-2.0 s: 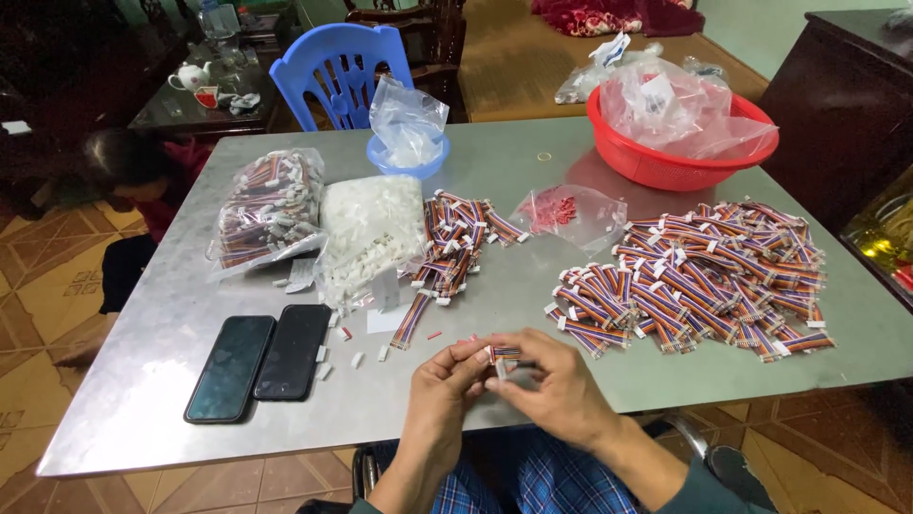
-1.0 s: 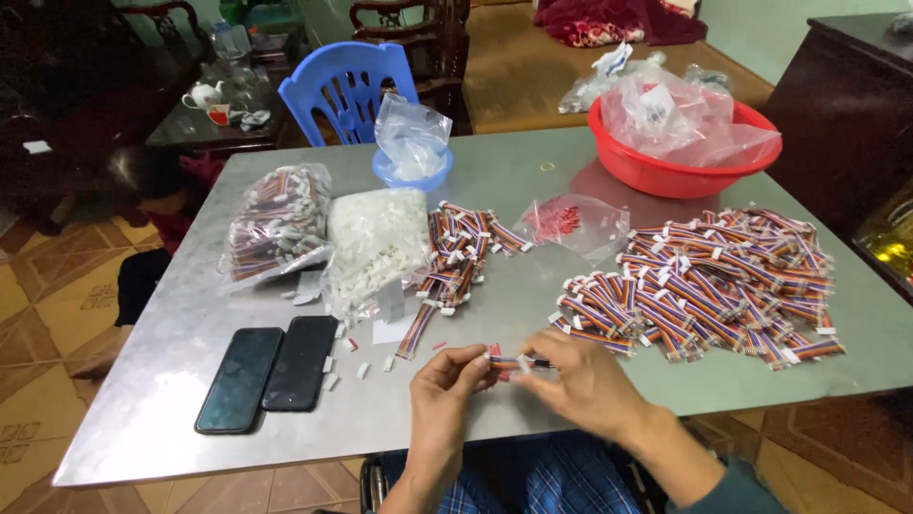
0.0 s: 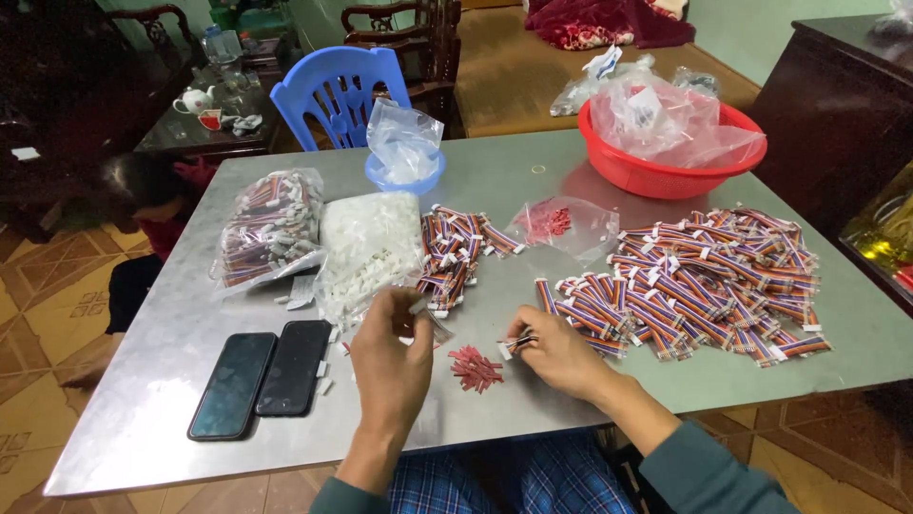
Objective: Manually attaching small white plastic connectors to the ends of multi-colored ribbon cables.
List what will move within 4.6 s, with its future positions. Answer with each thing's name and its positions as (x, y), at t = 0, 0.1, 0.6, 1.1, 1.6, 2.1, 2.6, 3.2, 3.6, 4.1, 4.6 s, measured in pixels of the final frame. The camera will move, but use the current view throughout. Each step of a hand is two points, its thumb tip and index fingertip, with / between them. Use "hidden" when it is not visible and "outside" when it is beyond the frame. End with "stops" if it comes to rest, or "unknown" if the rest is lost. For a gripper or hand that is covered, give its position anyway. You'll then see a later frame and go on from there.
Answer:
small black tool with white connector tip: (515, 343) (522, 345) (554, 345) (515, 379) (506, 379) (510, 362) (504, 362) (556, 338) (545, 348) (510, 362) (538, 344)
multi-colored ribbon cable: (432, 323) (446, 337) (486, 336) (497, 356) (493, 364) (494, 363) (495, 359) (535, 335) hidden hidden hidden
multi-colored ribbon cable: hidden hidden hidden hidden hidden hidden hidden hidden hidden (403, 293) (478, 325)
left hand: (418, 317)/(423, 304) (424, 327)/(428, 301) (456, 346)/(453, 336) (479, 357)/(481, 341) (484, 356)/(492, 349) (489, 359)/(490, 351) (488, 359)/(490, 351) (482, 353)/(482, 336) (410, 300)/(412, 292) (405, 296)/(404, 285) (448, 344)/(446, 330)
right hand: (525, 349)/(512, 346) (543, 351)/(500, 326) (525, 344)/(514, 328) (506, 365)/(491, 343) (506, 373)/(481, 345) (502, 359)/(528, 381) (497, 360)/(516, 377) (543, 351)/(539, 345) (552, 360)/(527, 344) (507, 357)/(506, 357) (505, 351)/(500, 342)

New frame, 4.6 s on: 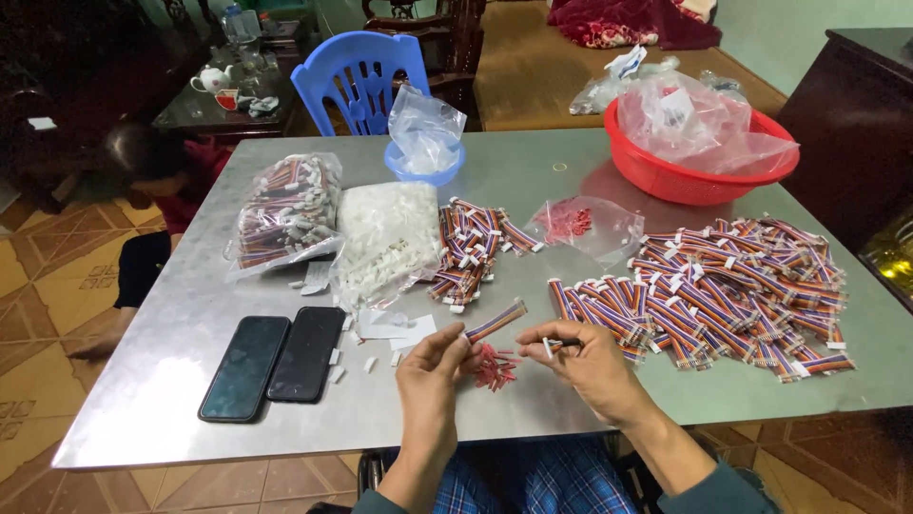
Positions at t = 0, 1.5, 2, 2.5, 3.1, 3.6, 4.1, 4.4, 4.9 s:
small black tool with white connector tip: (556, 346) (525, 360) (530, 355) (597, 336) (561, 359) (553, 350) (537, 353) (556, 354) (551, 365)
multi-colored ribbon cable: (495, 323) (509, 359) (511, 354) (557, 326) hidden hidden hidden hidden hidden
multi-colored ribbon cable: hidden hidden hidden hidden hidden hidden (450, 302) (500, 323) (508, 342)
left hand: (464, 340)/(462, 326) (504, 356)/(504, 347) (503, 353)/(506, 345) (493, 339)/(494, 322) (449, 312)/(450, 309) (443, 291)/(447, 291) (425, 309)/(431, 299) (468, 342)/(466, 330) (482, 351)/(483, 336)
right hand: (522, 350)/(517, 341) (514, 355)/(538, 378) (521, 350)/(545, 373) (571, 348)/(581, 354) (567, 371)/(542, 355) (559, 364)/(539, 349) (545, 360)/(531, 346) (558, 360)/(526, 351) (515, 366)/(506, 353)

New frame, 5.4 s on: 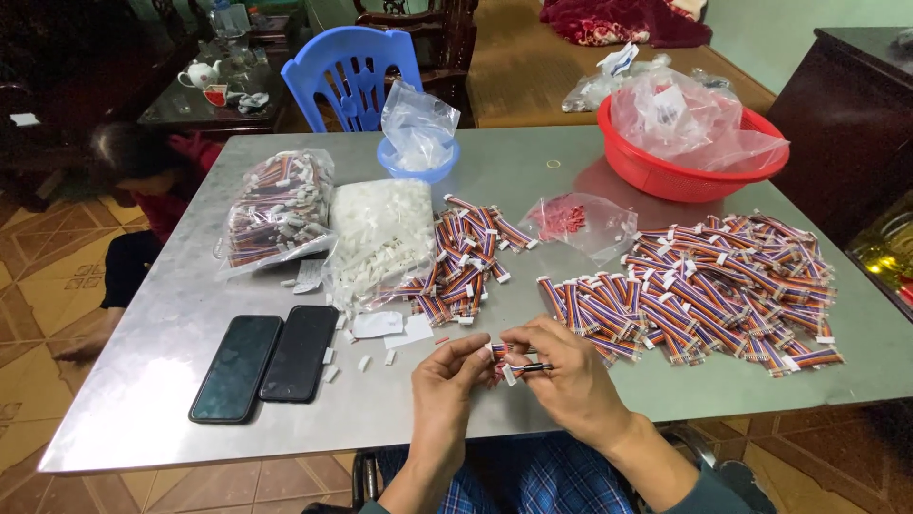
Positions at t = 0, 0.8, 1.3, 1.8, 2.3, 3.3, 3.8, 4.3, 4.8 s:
small black tool with white connector tip: (524, 370) (530, 355) (514, 361) (556, 358) (547, 345) (564, 338) (519, 370) (516, 380) (521, 356)
multi-colored ribbon cable: (504, 351) (504, 354) (503, 354) (524, 358) hidden hidden hidden hidden hidden
multi-colored ribbon cable: hidden hidden hidden hidden hidden (491, 325) (503, 353) (497, 359) (505, 354)
left hand: (488, 350)/(489, 337) (496, 353)/(494, 343) (499, 357)/(502, 348) (504, 356)/(508, 344) (468, 303)/(459, 292) (456, 333)/(457, 323) (491, 350)/(491, 338) (493, 351)/(498, 344) (500, 353)/(499, 344)
right hand: (513, 357)/(500, 336) (520, 354)/(523, 372) (507, 362)/(521, 376) (531, 370)/(562, 377) (557, 357)/(530, 341) (569, 347)/(538, 325) (516, 365)/(494, 340) (502, 365)/(487, 341) (512, 353)/(536, 374)

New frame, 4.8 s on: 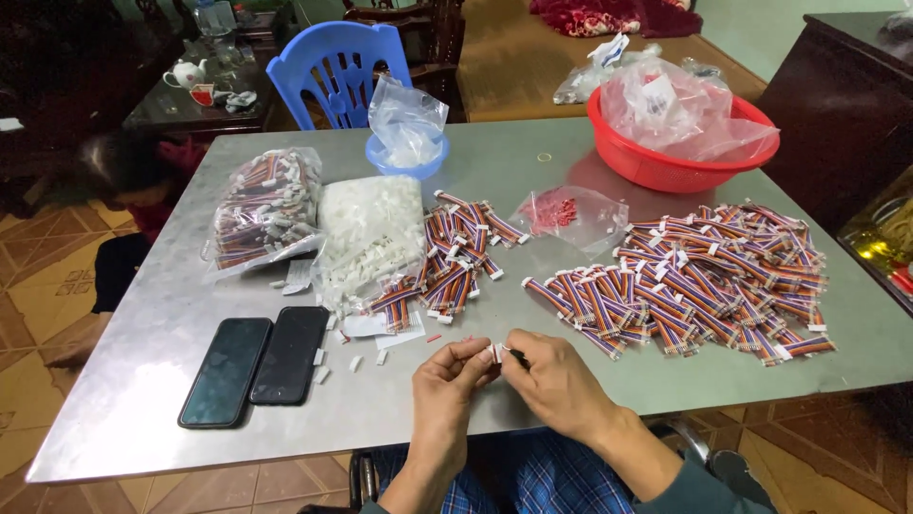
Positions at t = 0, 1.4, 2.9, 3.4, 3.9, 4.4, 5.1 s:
small black tool with white connector tip: (512, 354) (519, 345) (527, 363) (523, 349) (512, 354) (512, 357) (567, 335)
left hand: (490, 351)/(490, 342) (405, 304)/(402, 299) (491, 351)/(493, 340) (484, 349)/(484, 339) (497, 352)/(497, 342) (497, 355)/(499, 346) (461, 280)/(464, 269)
right hand: (503, 352)/(528, 372) (521, 356)/(501, 343) (499, 364)/(489, 339) (504, 379)/(501, 343) (508, 354)/(530, 372) (507, 358)/(527, 373) (570, 345)/(547, 330)

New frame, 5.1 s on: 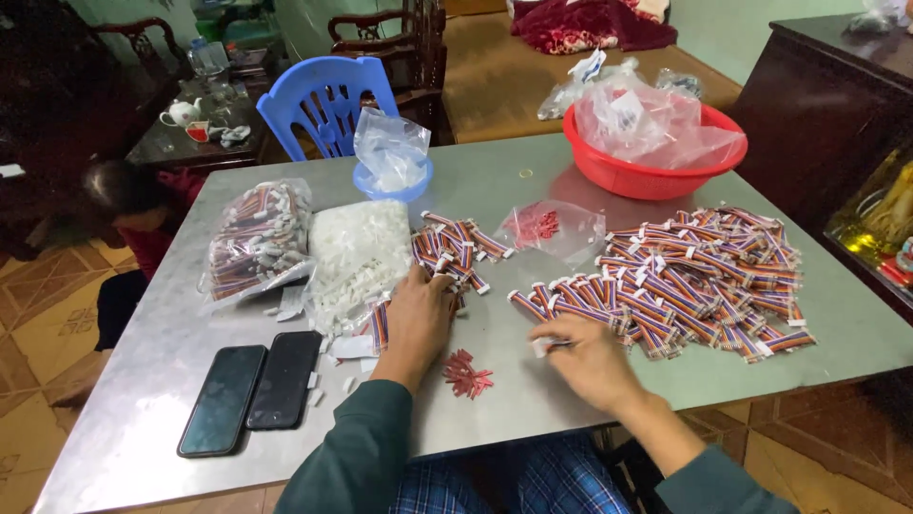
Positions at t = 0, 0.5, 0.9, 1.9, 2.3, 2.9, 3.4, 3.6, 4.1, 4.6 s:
small black tool with white connector tip: (549, 344) (502, 365) (521, 349) (509, 374) (506, 388) (502, 365) (498, 363) (492, 367) (582, 336) (510, 354)
multi-colored ribbon cable: hidden hidden (456, 320) (487, 363) (483, 369) (487, 365) (483, 364) (480, 362) (549, 337) hidden
left hand: (446, 296)/(449, 285) (431, 268)/(443, 252) (430, 342)/(429, 329) (478, 364)/(479, 354) (479, 365)/(484, 356) (479, 365)/(481, 356) (477, 364)/(479, 357) (473, 366)/(475, 356) (483, 349)/(483, 336) (437, 300)/(442, 285)
right hand: (552, 353)/(529, 340) (507, 365)/(494, 361) (526, 354)/(497, 349) (501, 376)/(476, 353) (490, 377)/(475, 354) (496, 366)/(518, 385) (488, 362)/(512, 382) (483, 369)/(502, 380) (564, 350)/(571, 354) (511, 364)/(491, 347)

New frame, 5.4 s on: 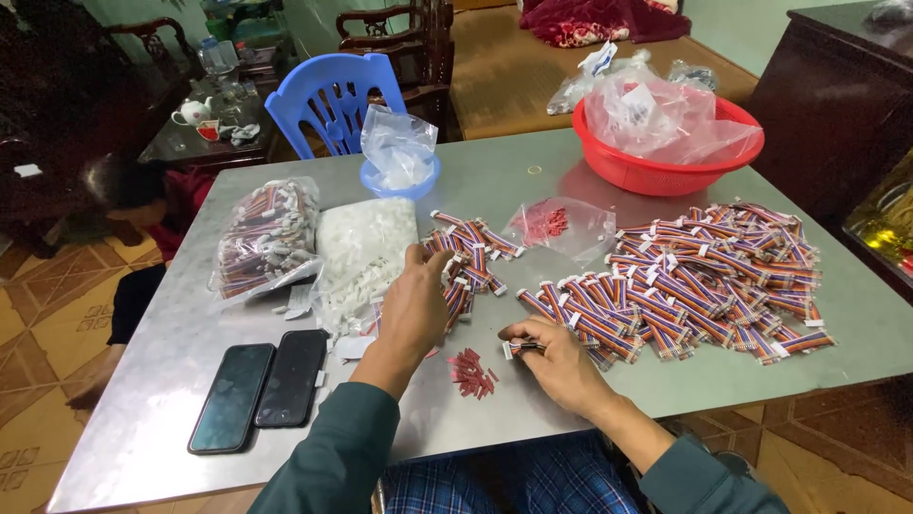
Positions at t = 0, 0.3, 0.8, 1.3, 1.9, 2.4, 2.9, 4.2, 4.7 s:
small black tool with white connector tip: (519, 346) (526, 345) (541, 360) (520, 375) (515, 368) (507, 373) (544, 368) (527, 377) (523, 376)
multi-colored ribbon cable: hidden (445, 257) (483, 335) (497, 370) (493, 368) (494, 369) (503, 373) hidden hidden
multi-colored ribbon cable: (385, 327) (385, 327) (385, 327) (385, 327) (385, 327) (385, 327) (385, 327) (392, 318) (404, 309)
left hand: (429, 294)/(449, 261) (434, 271)/(450, 251) (451, 346)/(452, 327) (486, 369)/(489, 355) (483, 368)/(484, 357) (489, 372)/(491, 358) (477, 367)/(480, 358) (435, 356)/(427, 345) (415, 328)/(409, 324)
right hand: (518, 345)/(502, 341) (523, 353)/(502, 337) (517, 358)/(509, 332) (495, 379)/(485, 359) (504, 369)/(514, 389) (500, 372)/(521, 387) (519, 381)/(541, 388) (523, 375)/(520, 375) (521, 365)/(522, 369)

